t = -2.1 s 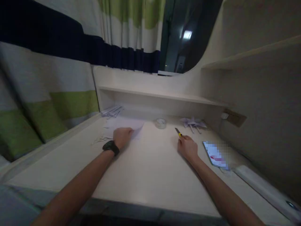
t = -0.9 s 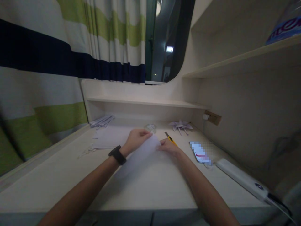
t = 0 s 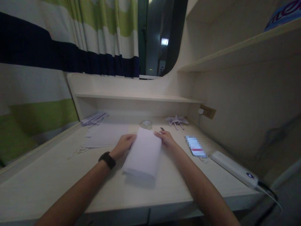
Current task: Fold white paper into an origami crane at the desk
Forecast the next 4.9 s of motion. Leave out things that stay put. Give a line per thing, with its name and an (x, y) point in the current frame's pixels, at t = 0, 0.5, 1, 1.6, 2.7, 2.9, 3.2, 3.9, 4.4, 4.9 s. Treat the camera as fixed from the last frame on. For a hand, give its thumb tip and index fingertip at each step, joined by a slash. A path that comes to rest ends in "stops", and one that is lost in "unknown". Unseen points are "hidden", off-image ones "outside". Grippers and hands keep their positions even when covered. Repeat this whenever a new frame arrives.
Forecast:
white paper sheet: (143, 154) (146, 147) (146, 144) (152, 161) (152, 155) (152, 158) (152, 159) (144, 126) (145, 129) (146, 130)
left hand: (140, 136)/(137, 143) (141, 139)/(141, 143) (135, 131)/(132, 126) (140, 139)/(139, 135) (140, 139)/(139, 137) (139, 138)/(138, 136) (138, 138)/(138, 136) (135, 107)/(135, 104) (136, 110)/(135, 106) (139, 112)/(137, 109)
right hand: (155, 133)/(158, 136) (151, 133)/(151, 133) (148, 136)/(152, 129) (150, 136)/(153, 130) (154, 135)/(154, 139) (154, 138)/(154, 140) (154, 139)/(156, 138) (157, 109)/(157, 110) (156, 110)/(159, 111) (157, 113)/(158, 114)

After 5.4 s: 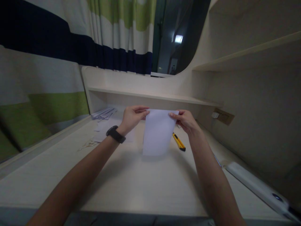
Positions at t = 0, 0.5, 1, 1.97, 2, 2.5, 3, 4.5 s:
white paper sheet: (158, 132) (159, 134) (159, 135) (160, 136) (160, 136) (161, 136) (159, 137) (151, 134)
left hand: (151, 112)/(150, 108) (150, 112)/(149, 108) (150, 112)/(149, 109) (150, 112)/(149, 109) (150, 111)/(150, 109) (150, 112)/(150, 110) (149, 111)/(149, 110) (144, 108)/(143, 107)
right hand: (169, 114)/(170, 115) (171, 112)/(172, 114) (172, 112)/(172, 114) (172, 112)/(173, 114) (172, 113)/(173, 114) (173, 111)/(174, 114) (173, 109)/(174, 113) (169, 113)/(170, 115)

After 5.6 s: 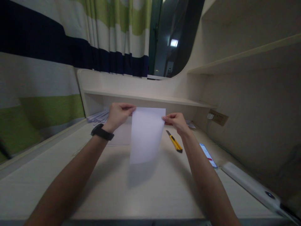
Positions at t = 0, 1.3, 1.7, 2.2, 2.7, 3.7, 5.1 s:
white paper sheet: (147, 135) (150, 138) (151, 142) (148, 140) (147, 139) (146, 137) (149, 132)
left hand: (137, 108)/(136, 107) (138, 125)/(138, 128) (139, 128)/(139, 131) (138, 129)/(137, 130) (137, 128)/(135, 129) (135, 126)/(133, 127) (139, 131)/(138, 132)
right hand: (162, 118)/(164, 120) (162, 126)/(164, 129) (161, 128)/(164, 130) (160, 129)/(162, 132) (159, 131)/(161, 133) (157, 134)/(159, 136) (158, 134)/(161, 137)

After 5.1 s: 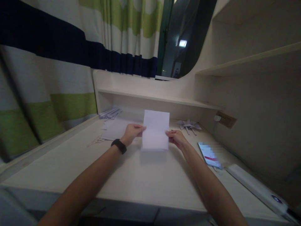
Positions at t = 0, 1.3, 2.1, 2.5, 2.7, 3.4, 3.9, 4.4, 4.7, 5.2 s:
white paper sheet: (156, 130) (155, 127) (151, 127) (149, 128) (148, 128) (148, 126) (148, 126) (150, 126) (156, 136) (157, 171)
left hand: (147, 128)/(145, 129) (146, 127)/(144, 129) (142, 127)/(141, 129) (141, 127)/(139, 128) (141, 127)/(139, 128) (140, 125)/(139, 126) (140, 126)/(138, 127) (142, 127)/(140, 128) (137, 122)/(141, 129) (150, 149)/(148, 151)
right hand: (165, 132)/(167, 135) (163, 136)/(167, 138) (159, 139)/(162, 142) (157, 143)/(161, 145) (157, 144)/(160, 145) (157, 141)/(159, 146) (156, 141)/(162, 149) (161, 132)/(161, 136) (167, 133)/(166, 134) (162, 155)/(163, 157)

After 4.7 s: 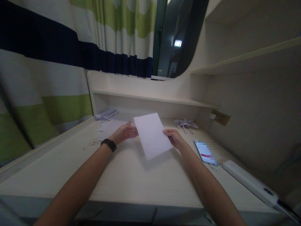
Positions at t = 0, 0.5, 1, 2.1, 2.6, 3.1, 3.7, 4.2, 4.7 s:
white paper sheet: (152, 136) (154, 171) (151, 171) (145, 167) (151, 167) (161, 159) (152, 166) (143, 162) (146, 160)
left hand: (133, 123)/(138, 130) (147, 149)/(145, 151) (149, 151)/(149, 153) (145, 149)/(144, 150) (146, 149)/(145, 151) (138, 139)/(137, 142) (152, 147)/(152, 149) (144, 144)/(142, 147) (146, 144)/(143, 147)
right hand: (163, 133)/(163, 134) (159, 155)/(160, 156) (155, 153)/(154, 153) (153, 149)/(152, 151) (154, 147)/(153, 149) (164, 144)/(163, 145) (156, 148)/(155, 150) (167, 149)/(166, 149) (158, 144)/(159, 145)

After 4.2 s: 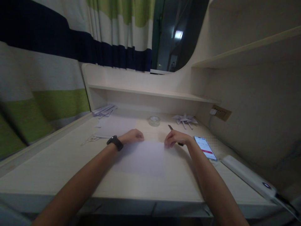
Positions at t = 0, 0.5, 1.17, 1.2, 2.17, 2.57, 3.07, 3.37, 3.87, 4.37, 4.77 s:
white paper sheet: (142, 158) (145, 156) (162, 152) (162, 153) (161, 152) (153, 159) (152, 147) (154, 145) (157, 140) (158, 142) (158, 143)
yellow utility knife: (175, 135) (175, 135) (175, 135) (175, 135) (175, 135) (175, 135) (175, 135) (175, 126) (174, 130) (179, 133) (181, 137)
left hand: (144, 140)/(142, 143) (146, 140)/(143, 143) (141, 139)/(139, 142) (141, 137)/(139, 141) (140, 143)/(138, 146) (149, 140)/(145, 146) (145, 137)/(143, 138) (146, 138)/(147, 137) (159, 153)/(156, 146) (164, 162)/(160, 155) (163, 160)/(160, 157)
right hand: (167, 144)/(165, 145) (158, 140)/(158, 141) (171, 136)/(172, 137) (171, 137)/(172, 138) unknown

